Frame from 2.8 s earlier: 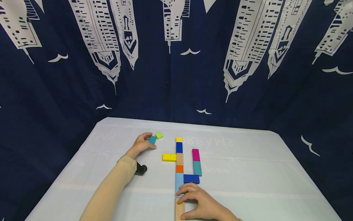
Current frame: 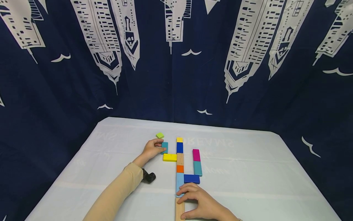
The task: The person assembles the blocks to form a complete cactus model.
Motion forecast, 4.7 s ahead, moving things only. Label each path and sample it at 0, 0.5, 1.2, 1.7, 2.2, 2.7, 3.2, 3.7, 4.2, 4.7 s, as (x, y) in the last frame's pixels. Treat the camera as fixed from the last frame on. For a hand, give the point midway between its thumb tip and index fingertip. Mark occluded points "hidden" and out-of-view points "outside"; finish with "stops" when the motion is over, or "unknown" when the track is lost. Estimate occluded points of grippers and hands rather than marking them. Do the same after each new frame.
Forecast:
left hand: (168, 144) (169, 145) (163, 135) (163, 135) (163, 136) (165, 136) (166, 136) stops

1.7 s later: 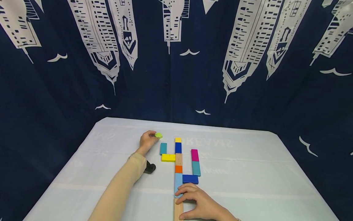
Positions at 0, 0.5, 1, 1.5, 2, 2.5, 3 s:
small lime green square block: (159, 135) (159, 135) (160, 137) (161, 137) (163, 139) stops

